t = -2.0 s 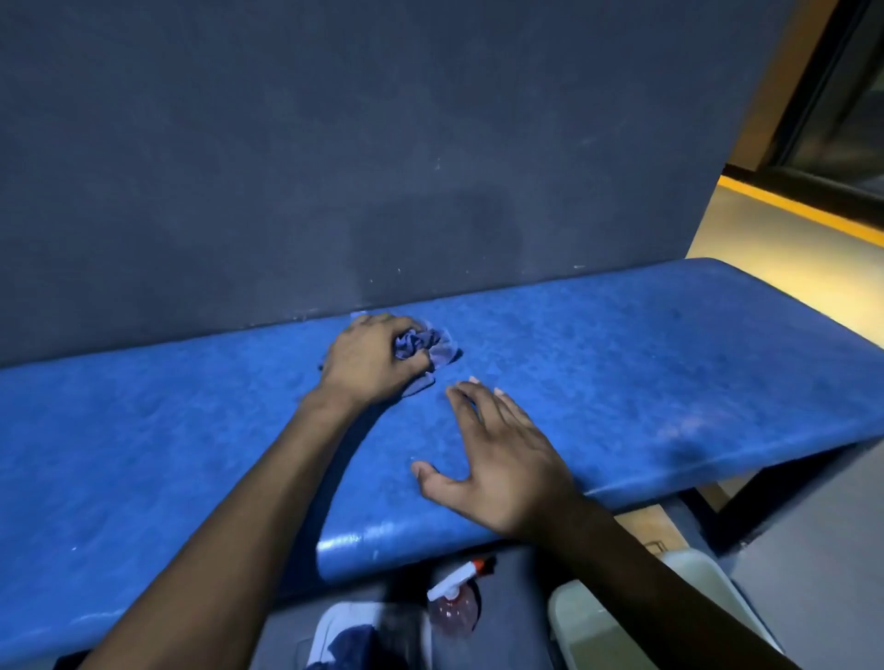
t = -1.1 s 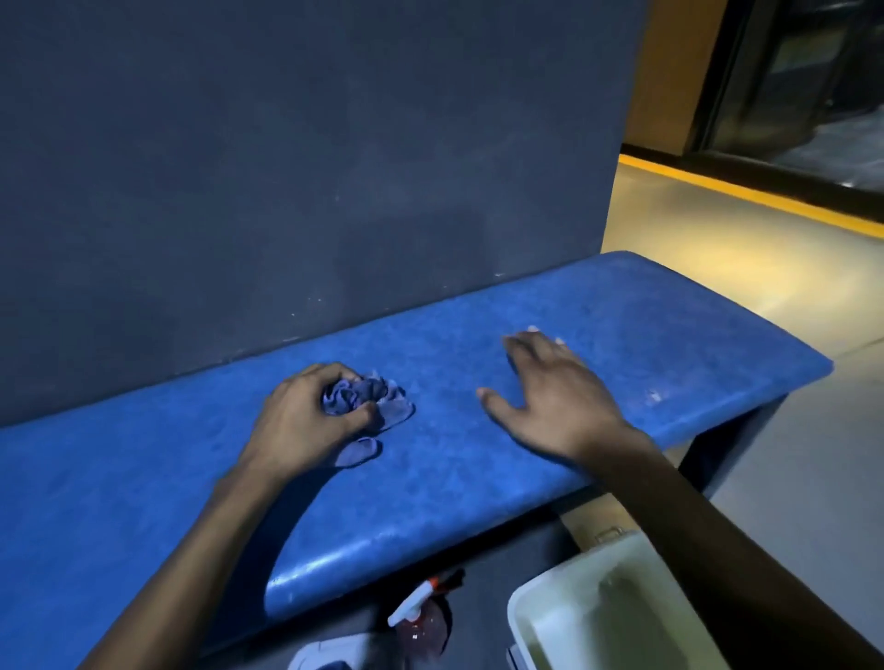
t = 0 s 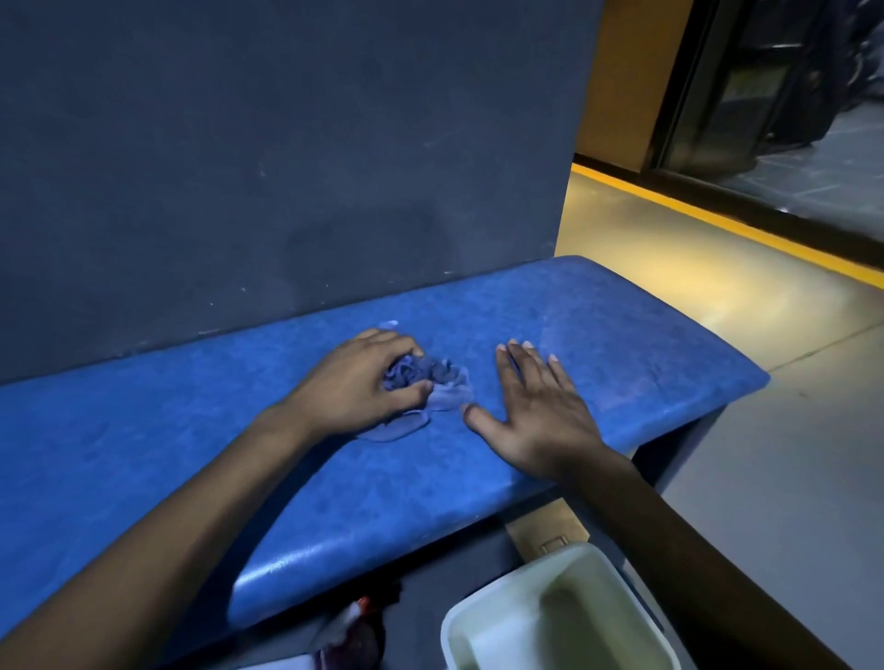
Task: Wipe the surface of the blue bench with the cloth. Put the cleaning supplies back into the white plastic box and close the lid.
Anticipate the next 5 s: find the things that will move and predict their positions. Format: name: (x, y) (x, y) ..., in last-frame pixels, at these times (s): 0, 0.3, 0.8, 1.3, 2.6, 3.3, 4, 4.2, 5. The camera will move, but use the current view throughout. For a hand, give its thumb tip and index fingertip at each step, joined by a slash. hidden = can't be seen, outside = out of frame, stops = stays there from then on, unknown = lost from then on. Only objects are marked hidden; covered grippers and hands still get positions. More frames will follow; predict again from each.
light blue-purple cloth: (421, 384) (436, 353) (427, 345) (415, 357) (378, 356) (445, 383) (536, 666) outside outside
pink spray bottle with white and red nozzle: (354, 641) (354, 641) (354, 641) (354, 641) (354, 641) (354, 641) (354, 641) (354, 641) (336, 666)
left hand: (422, 389)/(410, 373) (461, 339)/(450, 320) (439, 331)/(437, 324) (426, 341)/(421, 336) (386, 344)/(385, 335) (458, 382)/(447, 353) outside/(541, 649) outside/(535, 658) outside
right hand: (467, 407)/(503, 342) (466, 406)/(500, 343) (468, 408)/(498, 343) (465, 408)/(499, 343) (463, 407)/(497, 344) (464, 410)/(498, 347) (625, 538)/(604, 520) (586, 594)/(574, 571) (330, 658)/(335, 643)

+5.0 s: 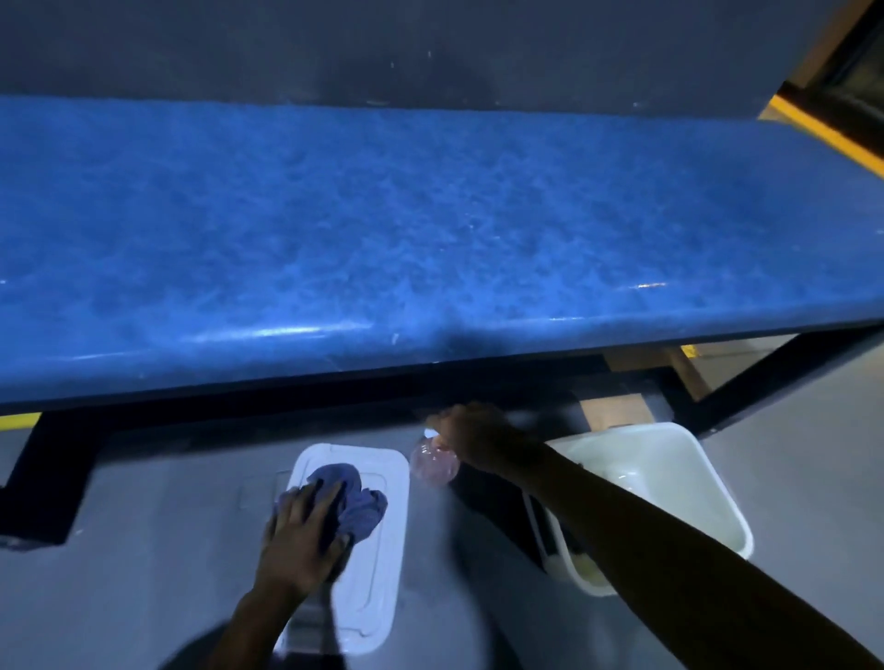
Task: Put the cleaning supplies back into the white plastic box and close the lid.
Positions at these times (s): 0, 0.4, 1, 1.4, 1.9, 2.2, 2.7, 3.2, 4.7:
dark blue cloth: (343, 504) (349, 500) (354, 505) (561, 467) (580, 485) (580, 485) (580, 485) (580, 485) hidden
pink spray bottle with white and red nozzle: (435, 457) (597, 443) (626, 524) (626, 524) (626, 524) (626, 524) (626, 524) (626, 524) hidden
white plastic lid with gray handle: (345, 550) (345, 550) (345, 550) (345, 550) (345, 550) (345, 550) (336, 539) (396, 493) (632, 504)
left hand: (345, 536)/(333, 492) (343, 534)/(327, 506) (346, 541)/(330, 504) (558, 497)/(560, 442) (522, 442)/(525, 430) (302, 534)/(285, 526) (258, 625)/(251, 636) (310, 566)/(301, 550) (519, 496)/(528, 497)
right hand: (441, 445)/(443, 437) (651, 388)/(651, 410) (646, 470)/(647, 458) (678, 428)/(670, 428) (698, 418)/(683, 406) (511, 399)/(505, 396) (354, 467)/(370, 447) (441, 402)/(451, 399) (742, 461)/(717, 475)

